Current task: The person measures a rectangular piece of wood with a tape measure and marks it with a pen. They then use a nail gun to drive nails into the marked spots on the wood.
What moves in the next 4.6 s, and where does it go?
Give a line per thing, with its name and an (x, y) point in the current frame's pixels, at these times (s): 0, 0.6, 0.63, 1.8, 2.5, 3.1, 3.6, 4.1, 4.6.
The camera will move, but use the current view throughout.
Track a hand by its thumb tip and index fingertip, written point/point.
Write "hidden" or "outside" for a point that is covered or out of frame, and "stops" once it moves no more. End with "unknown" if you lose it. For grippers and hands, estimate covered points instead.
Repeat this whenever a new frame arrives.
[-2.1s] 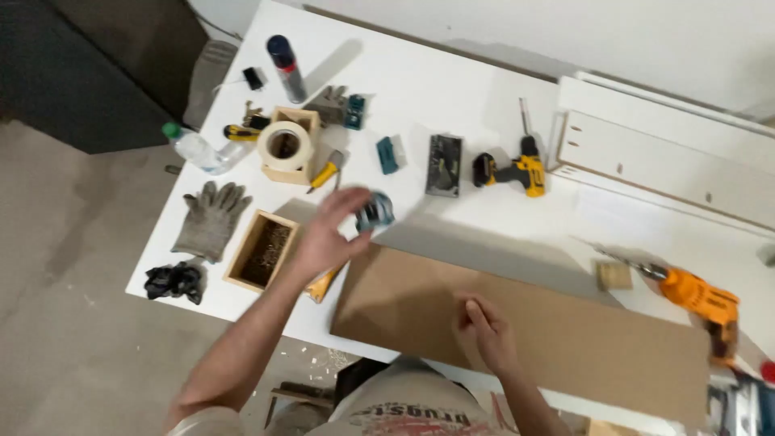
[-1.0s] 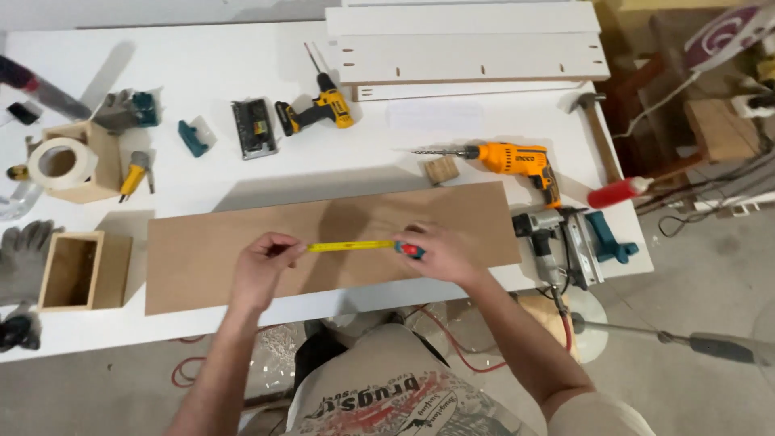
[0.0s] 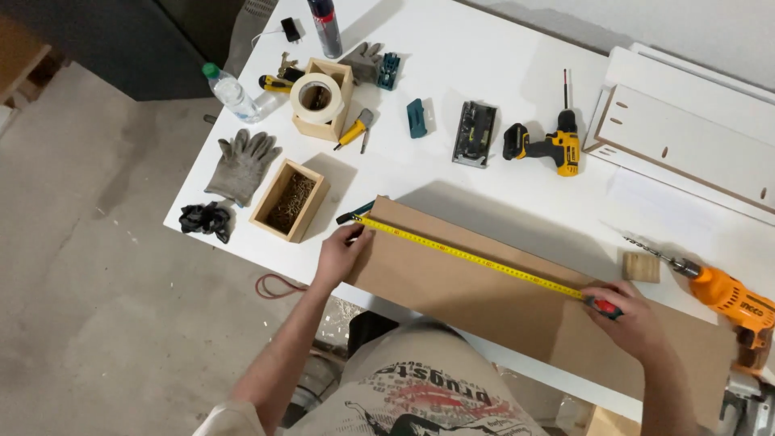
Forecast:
teal and red tape measure: (604, 306) (607, 302) (607, 303) (364, 142) (443, 199) (599, 280) (631, 305) (605, 310) (575, 272)
left hand: (370, 232)/(365, 227) (370, 212)/(370, 212) (370, 212)/(370, 213) (364, 172)/(361, 141) (436, 213)/(434, 193) (340, 180)/(338, 165) (395, 212)/(384, 199) (383, 206)/(361, 190) (325, 126)/(317, 108)
right hand: (588, 311)/(583, 294) (594, 313)/(590, 294) (594, 313)/(592, 292) (510, 223)/(506, 222) (505, 254)/(529, 217) (578, 285)/(573, 265) (612, 315)/(612, 293) (609, 310)/(593, 295) (564, 277)/(565, 246)

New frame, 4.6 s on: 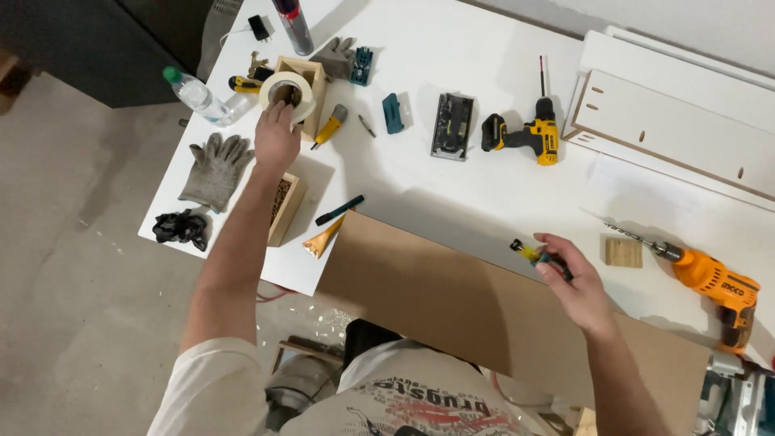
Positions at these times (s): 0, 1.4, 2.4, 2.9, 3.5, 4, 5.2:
teal and red tape measure: (552, 263) (437, 245) (614, 358) (624, 366) (626, 343) (626, 340) (660, 383)
left hand: (298, 124)/(288, 107) (378, 173)/(386, 186) (313, 215)/(317, 214) (328, 234)/(320, 228) (348, 225)/(337, 223) (343, 222)/(336, 225) (476, 270)/(481, 261)
right hand: (541, 269)/(542, 237) (428, 243)/(433, 229) (588, 353)/(582, 328) (606, 359)/(599, 346) (601, 331)/(602, 321) (602, 330)/(602, 322) (645, 377)/(647, 371)

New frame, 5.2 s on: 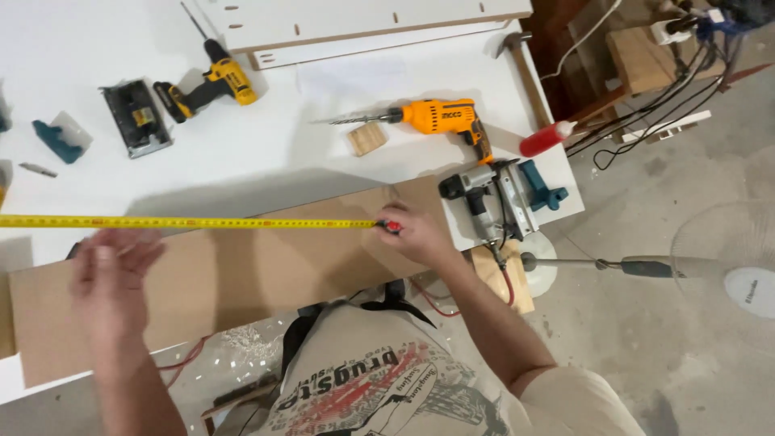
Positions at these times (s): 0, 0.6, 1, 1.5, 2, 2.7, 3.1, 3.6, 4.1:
teal and red tape measure: (390, 226) (472, 241) (475, 284) (455, 302) (479, 293) (470, 311) (402, 357) (302, 408) (285, 395)
gray pneumatic nail gun: (487, 200) (487, 200) (487, 200) (487, 200) (487, 200) (496, 189) (516, 177) (418, 211) (394, 211)
left hand: (105, 244)/(112, 232) (442, 207)/(449, 211) (465, 252)/(477, 253) (449, 271)/(462, 277) (465, 267)/(473, 268) (447, 293)/(457, 287) (375, 344)/(393, 329) (266, 404)/(293, 378) (246, 394)/(272, 368)
right hand: (376, 231)/(376, 224) (464, 253)/(469, 227) (467, 299)/(476, 266) (528, 279)/(526, 268) (553, 181)/(547, 176) (476, 213)/(477, 205) (494, 206)/(503, 203) (422, 239)/(417, 213) (411, 241)/(402, 209)

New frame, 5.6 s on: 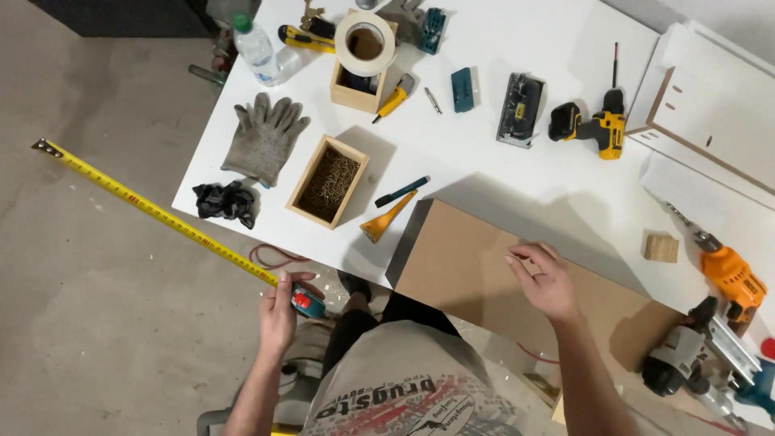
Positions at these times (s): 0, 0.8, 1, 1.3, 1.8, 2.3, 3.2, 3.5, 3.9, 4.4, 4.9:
teal and red tape measure: (308, 303) (271, 312) (228, 326) (127, 317) outside outside outside outside outside outside outside
teal and black pen-shaped tool: (402, 191) (402, 191) (401, 190) (434, 153) (186, 96) outside outside outside hidden hidden hidden
left hand: (280, 273)/(313, 277) (236, 286)/(272, 286) (187, 305)/(229, 298) (77, 296)/(133, 288) outside outside outside outside outside outside outside
right hand: (508, 259)/(510, 252) (435, 175)/(432, 175) (421, 188)/(408, 180) (442, 166)/(429, 153) (200, 123)/(192, 116) outside outside outside outside outside outside

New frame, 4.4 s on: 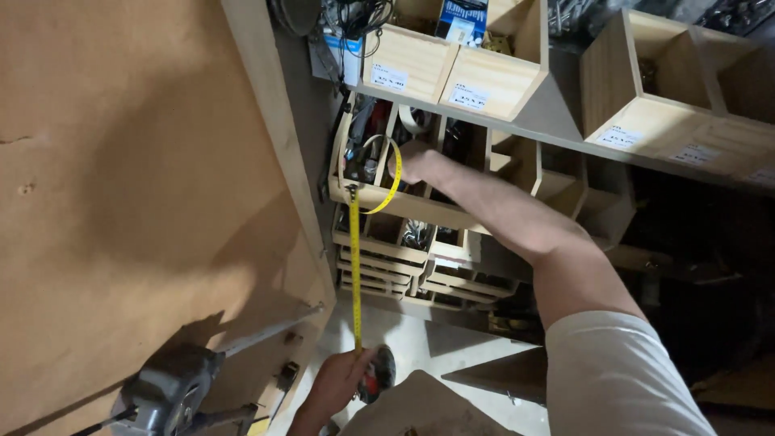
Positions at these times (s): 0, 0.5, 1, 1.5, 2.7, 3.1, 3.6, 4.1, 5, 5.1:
teal and red tape measure: (367, 384) (363, 385) (365, 380) (363, 381) (363, 384) (365, 386) (366, 388) outside outside outside
left hand: (370, 350)/(366, 377) (363, 349)/(373, 369) (365, 346)/(374, 366) (361, 348)/(372, 366) (361, 349)/(370, 369) (364, 353)/(373, 370) (367, 355)/(377, 370) outside outside outside
right hand: (412, 166)/(410, 161) (409, 173)/(392, 176) (408, 184)/(395, 184) (400, 186)/(392, 184) (414, 149)/(414, 157) (406, 175)/(397, 175) (416, 156)/(405, 162) outside outside outside

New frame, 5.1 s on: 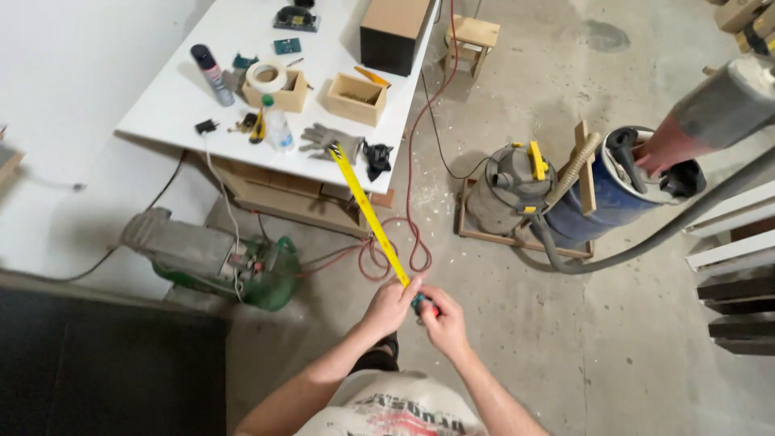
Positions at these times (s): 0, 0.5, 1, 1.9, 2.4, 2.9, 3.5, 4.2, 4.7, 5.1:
teal and red tape measure: (425, 306) (484, 157) (505, 31) outside outside outside stops
left hand: (422, 277)/(426, 282) (414, 94)/(421, 106) (355, 42)/(353, 47) (373, 27)/(368, 37) (378, 20)/(375, 27) outside outside outside outside outside
right hand: (424, 301)/(416, 289) (468, 165)/(468, 156) (493, 41)/(489, 35) outside outside outside outside outside outside outside

